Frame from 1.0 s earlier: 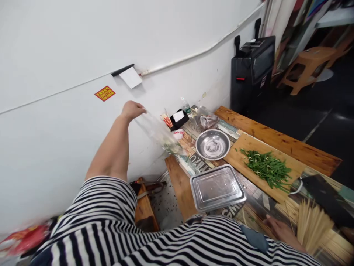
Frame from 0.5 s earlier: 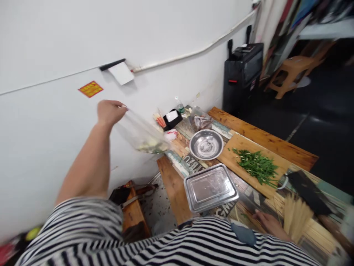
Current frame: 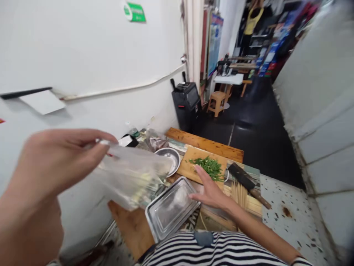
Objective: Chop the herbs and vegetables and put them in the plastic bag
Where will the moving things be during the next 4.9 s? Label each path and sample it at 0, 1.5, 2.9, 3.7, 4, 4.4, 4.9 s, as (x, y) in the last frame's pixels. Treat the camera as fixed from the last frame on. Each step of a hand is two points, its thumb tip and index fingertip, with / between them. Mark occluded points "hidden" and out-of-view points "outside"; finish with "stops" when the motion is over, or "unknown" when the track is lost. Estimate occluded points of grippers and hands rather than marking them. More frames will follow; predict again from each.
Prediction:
translucent plastic bag: (133, 176) (217, 220) (217, 220) (217, 220) (217, 220) (218, 225) (218, 214)
cleaver with wooden handle: (244, 180) (245, 176) (218, 156) (252, 176) (249, 175) (247, 174) (246, 175)
left hand: (107, 141)/(118, 140) (221, 169)/(206, 155) (204, 162)/(198, 157) (190, 174)/(189, 174) (223, 211)/(208, 205) outside outside
right hand: (191, 196)/(194, 167) (257, 192)/(253, 181) (227, 161)/(228, 162) (255, 180)/(258, 189) (252, 179)/(258, 186) (250, 180)/(256, 182) (220, 173)/(213, 173)

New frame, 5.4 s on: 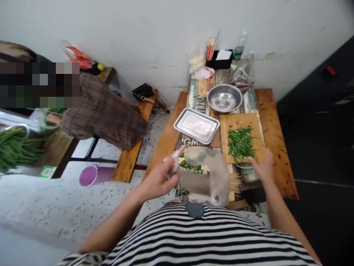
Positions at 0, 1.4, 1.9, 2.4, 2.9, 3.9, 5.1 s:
translucent plastic bag: (204, 174) (208, 168) (205, 168) (208, 163) (202, 164) (199, 163) (205, 163)
chopped green herbs: (241, 143) (239, 142) (227, 149) (192, 160) (247, 140) (238, 135) (194, 155)
pale yellow vegetable pieces: (184, 162) hidden hidden (187, 156) (193, 149) (203, 141) (192, 150)
left hand: (175, 178)/(182, 148) (206, 144)/(214, 121) (195, 150)/(202, 125) (178, 160)/(187, 131) (188, 152)/(191, 126) (190, 150)/(190, 128) (185, 164)/(191, 135)
right hand: (248, 157)/(265, 149) (243, 132)/(246, 132) (212, 140)/(210, 141) (192, 165)/(195, 156) unknown

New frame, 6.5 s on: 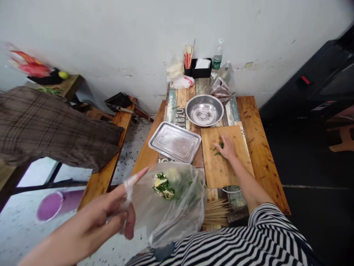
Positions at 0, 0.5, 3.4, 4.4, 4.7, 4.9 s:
translucent plastic bag: (171, 201) (173, 204) (186, 207) stops
cleaver with wooden handle: (238, 214) (238, 214) (238, 214) (249, 197) (232, 175) (233, 174)
chopped green herbs: (165, 188) (163, 193) (191, 198) stops
pale yellow vegetable pieces: (160, 180) (156, 190) (222, 165) (222, 164) stops
left hand: (128, 211)/(140, 170) (138, 217)/(148, 169) (217, 168)/(220, 161) (221, 167)/(223, 162) (222, 164)/(222, 166) (223, 164)/(222, 166)
right hand: (217, 145)/(222, 136) (221, 145)/(220, 152) unknown

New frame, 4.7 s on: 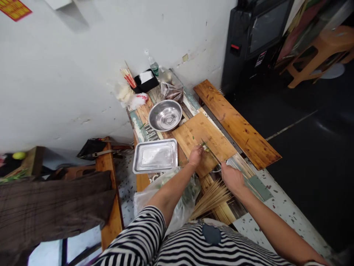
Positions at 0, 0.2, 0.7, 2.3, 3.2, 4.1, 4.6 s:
cleaver with wooden handle: (212, 154) (212, 154) (210, 152) (201, 151) (227, 148) (207, 146) (162, 185)
right hand: (225, 168)/(224, 166) (226, 169)/(224, 168) (222, 167)/(221, 165) (213, 166)/(212, 165) (227, 159)/(227, 162) (209, 158)/(209, 160) (175, 216)/(179, 212)

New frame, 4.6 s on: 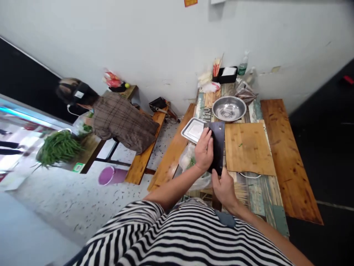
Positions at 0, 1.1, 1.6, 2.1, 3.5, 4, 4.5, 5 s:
translucent plastic bag: (192, 166) (192, 166) (192, 166) (192, 166) (198, 165) (197, 161) (203, 169) (202, 172)
cleaver with wooden handle: (216, 148) (204, 168) (246, 147) (245, 147) hidden hidden (249, 174) (249, 174)
chopped green herbs: (191, 163) (191, 163) (191, 163) (191, 163) hidden (207, 155) (210, 162) (209, 167)
pale yellow vegetable pieces: hidden hidden (200, 165) (200, 165) hidden (188, 164) (195, 170) hidden
left hand: (214, 141)/(216, 131) (194, 153)/(194, 155) (200, 159)/(199, 157) (201, 161)/(199, 149) (201, 169)/(204, 167) (205, 176)/(206, 176) (204, 185)/(209, 178) unknown
right hand: (215, 170)/(215, 171) (217, 174)/(219, 173) (250, 160)/(254, 158) (242, 158)/(244, 154) (207, 168)/(205, 169) (201, 164)/(198, 167) (204, 159)/(199, 159) (188, 156)/(196, 161)

